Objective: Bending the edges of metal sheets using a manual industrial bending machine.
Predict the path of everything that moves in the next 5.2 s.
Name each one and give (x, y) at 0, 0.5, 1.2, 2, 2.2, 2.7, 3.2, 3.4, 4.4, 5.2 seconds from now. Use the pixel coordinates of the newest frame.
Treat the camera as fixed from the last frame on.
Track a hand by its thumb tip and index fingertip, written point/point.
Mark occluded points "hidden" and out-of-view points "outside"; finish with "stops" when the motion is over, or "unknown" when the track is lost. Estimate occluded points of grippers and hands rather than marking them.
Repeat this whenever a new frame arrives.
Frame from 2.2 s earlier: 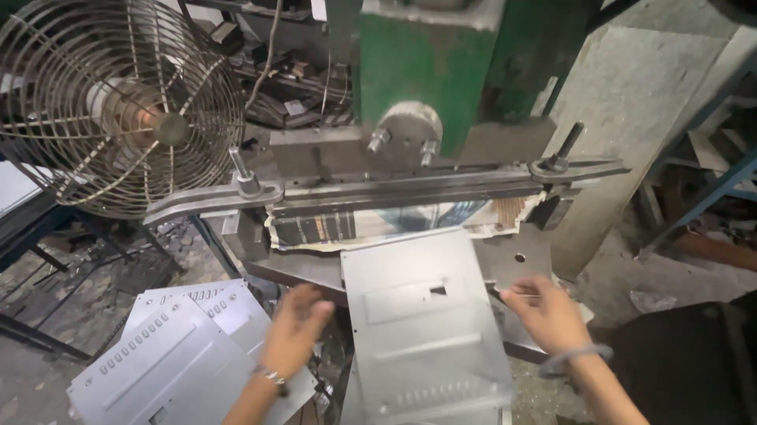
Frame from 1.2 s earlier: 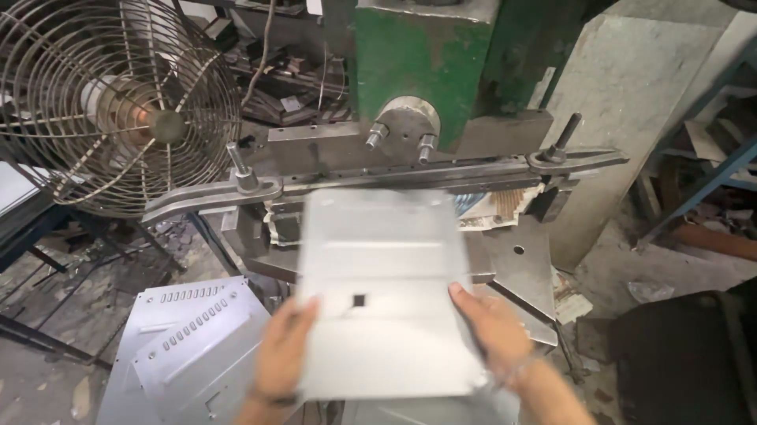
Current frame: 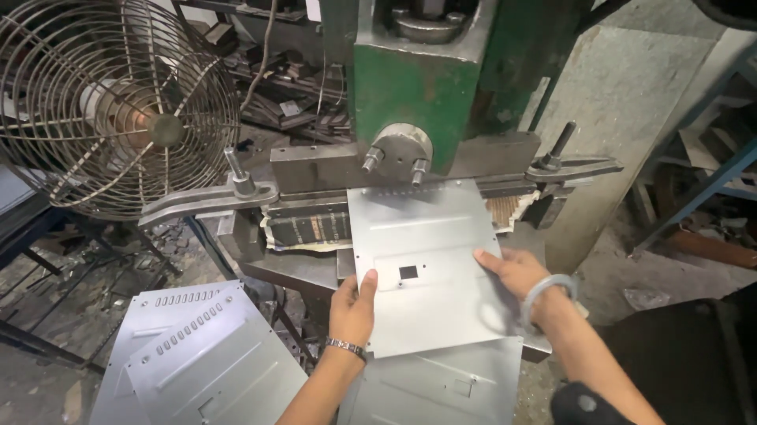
grey vented metal sheet: (428, 267) (382, 354) (421, 262) (428, 264) (428, 262) (430, 402) stops
grey vented metal sheet: (215, 375) (215, 375) (215, 375) (215, 375) (215, 375) (215, 375) (289, 343) (334, 324) (425, 277) (398, 304)
left hand: (373, 274)/(379, 282) (328, 361)/(326, 337) (372, 252)/(383, 256) (372, 252)/(383, 256) (368, 257)/(369, 261) (278, 332)/(249, 320) unknown
right hand: (480, 250)/(479, 257) (427, 340)/(422, 289) (478, 238)/(469, 249) (479, 237)/(470, 248) (477, 242)/(477, 251) (530, 306)/(528, 308) (483, 315)/(471, 322) (448, 296)/(436, 303) (483, 241)/(498, 242) (475, 272)/(465, 282)

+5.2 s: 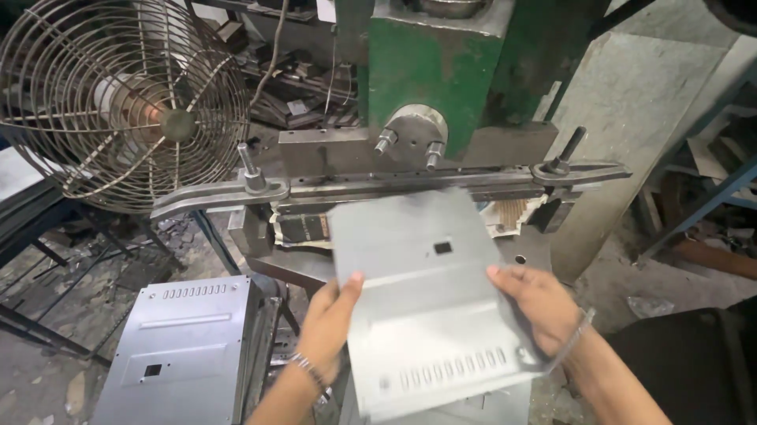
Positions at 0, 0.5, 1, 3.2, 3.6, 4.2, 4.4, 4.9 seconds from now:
grey vented metal sheet: (428, 297) (441, 256) (444, 260) (477, 391) stops
grey vented metal sheet: (180, 357) (180, 357) (180, 357) hidden hidden (457, 259) stops
left hand: (361, 276)/(357, 275) (372, 239)/(380, 245) (372, 238)/(382, 241) unknown
right hand: (492, 271)/(481, 281) (495, 243)/(487, 251) (493, 245)/(487, 255) (529, 393)/(517, 395) (467, 355)/(440, 364) (511, 264)/(504, 277) stops

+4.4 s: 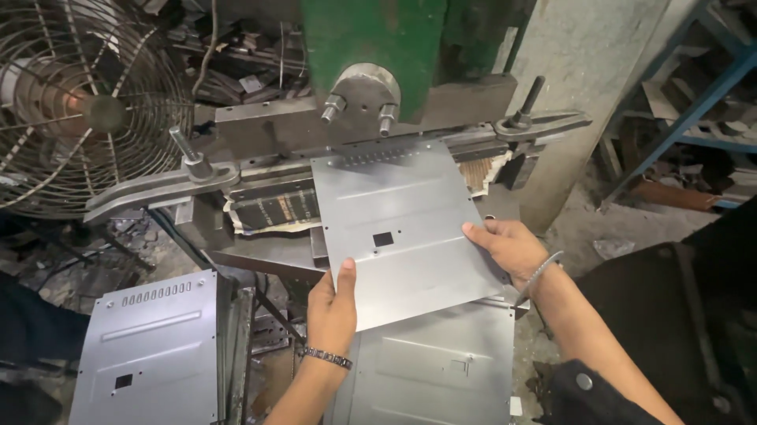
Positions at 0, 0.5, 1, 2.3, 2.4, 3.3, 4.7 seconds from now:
grey vented metal sheet: (405, 231) (406, 231) (366, 325) (395, 227) (395, 227) (399, 225) (400, 356)
left hand: (348, 261)/(360, 264) (349, 263)/(360, 264) (299, 318)/(299, 297) (322, 214)/(334, 222) (322, 213)/(334, 223) (326, 221)/(327, 219) (355, 313)/(327, 301)
right hand: (468, 227)/(461, 240) (467, 224)/(463, 238) (416, 306)/(411, 250) (449, 206)/(446, 217) (448, 205)/(446, 217) (459, 208)/(456, 217) (454, 323)/(464, 324)

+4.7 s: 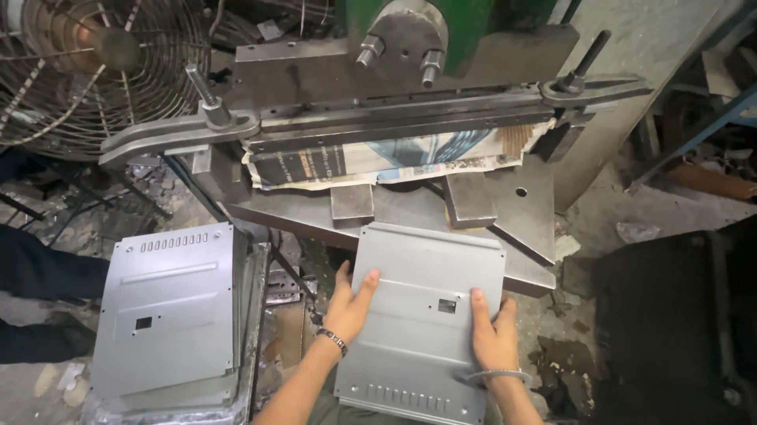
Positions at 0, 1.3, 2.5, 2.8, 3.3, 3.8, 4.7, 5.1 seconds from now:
grey vented metal sheet: (169, 307) (116, 367) (441, 182) (446, 180) (408, 290) (427, 178) (431, 180) (423, 196)
left hand: (376, 275)/(345, 261) outside/(57, 404) (368, 198)/(380, 204) (384, 238)/(383, 226) (329, 211)/(295, 159) (351, 180)/(362, 200) (351, 179)/(360, 191) (352, 225)/(350, 205)
right hand: (478, 292)/(487, 294) (467, 308)/(459, 293) (494, 186)/(496, 197) (497, 182)/(513, 170) (435, 266)/(450, 252) (478, 167)/(466, 180) (479, 166)/(472, 180) (495, 226)/(505, 219)

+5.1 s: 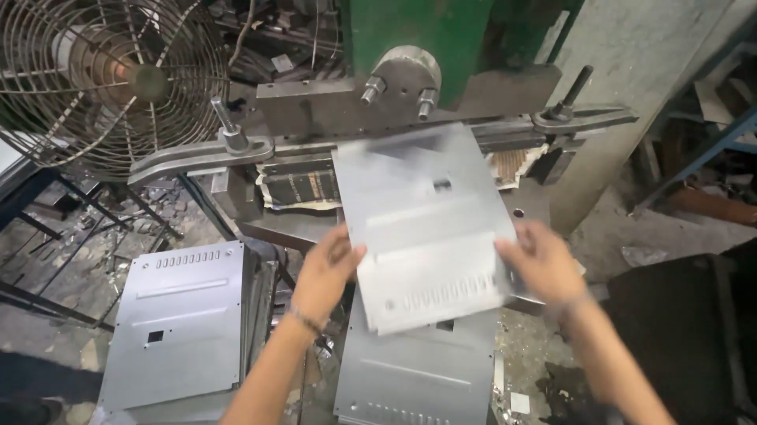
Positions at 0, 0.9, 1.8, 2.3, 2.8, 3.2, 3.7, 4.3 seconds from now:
grey vented metal sheet: (423, 227) (422, 339) (407, 332) (411, 348) stops
grey vented metal sheet: (179, 323) (181, 328) (178, 335) (177, 339) (273, 294) (394, 237) (430, 214) (435, 217)
left hand: (360, 250)/(359, 231) (215, 245)/(229, 250) unknown
right hand: (496, 253)/(506, 246) (462, 347)/(500, 333) (458, 342)/(512, 311) (485, 323)/(539, 293) (472, 317)/(507, 289) (469, 238)/(460, 245) (498, 216)/(499, 225) (500, 217)/(499, 226)

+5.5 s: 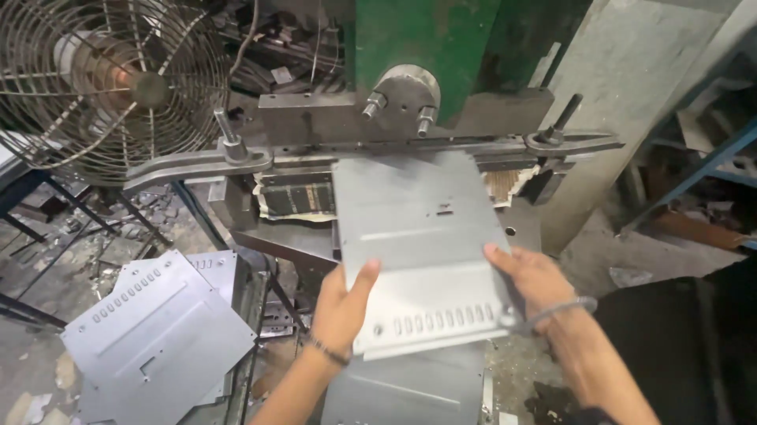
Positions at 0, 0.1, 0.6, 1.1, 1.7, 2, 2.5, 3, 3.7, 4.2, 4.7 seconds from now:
grey vented metal sheet: (420, 250) (435, 232) (435, 231) (440, 235) (422, 368) (419, 362) (411, 361) (411, 369) stops
grey vented metal sheet: (160, 342) (160, 342) (160, 342) (160, 342) (160, 342) (160, 342) (155, 368) (140, 361) (420, 228) (436, 230) (403, 346)
left hand: (376, 267)/(382, 261) (382, 243)/(389, 241) (382, 236)/(391, 236) (382, 242)/(388, 240) (367, 354)/(344, 337) (370, 332)/(339, 317) (141, 411)/outside outside/(93, 406) (368, 225)/(378, 229) (373, 234)/(378, 238) (329, 336)/(321, 317)
right hand: (490, 250)/(477, 260) (493, 233)/(484, 245) (491, 227)/(486, 239) (496, 226)/(487, 234) (460, 379)/(489, 370) (462, 355)/(487, 348) (463, 358)/(482, 358) (452, 328)/(441, 325) (480, 221)/(476, 230) (486, 219)/(481, 228) (443, 341)/(448, 293)

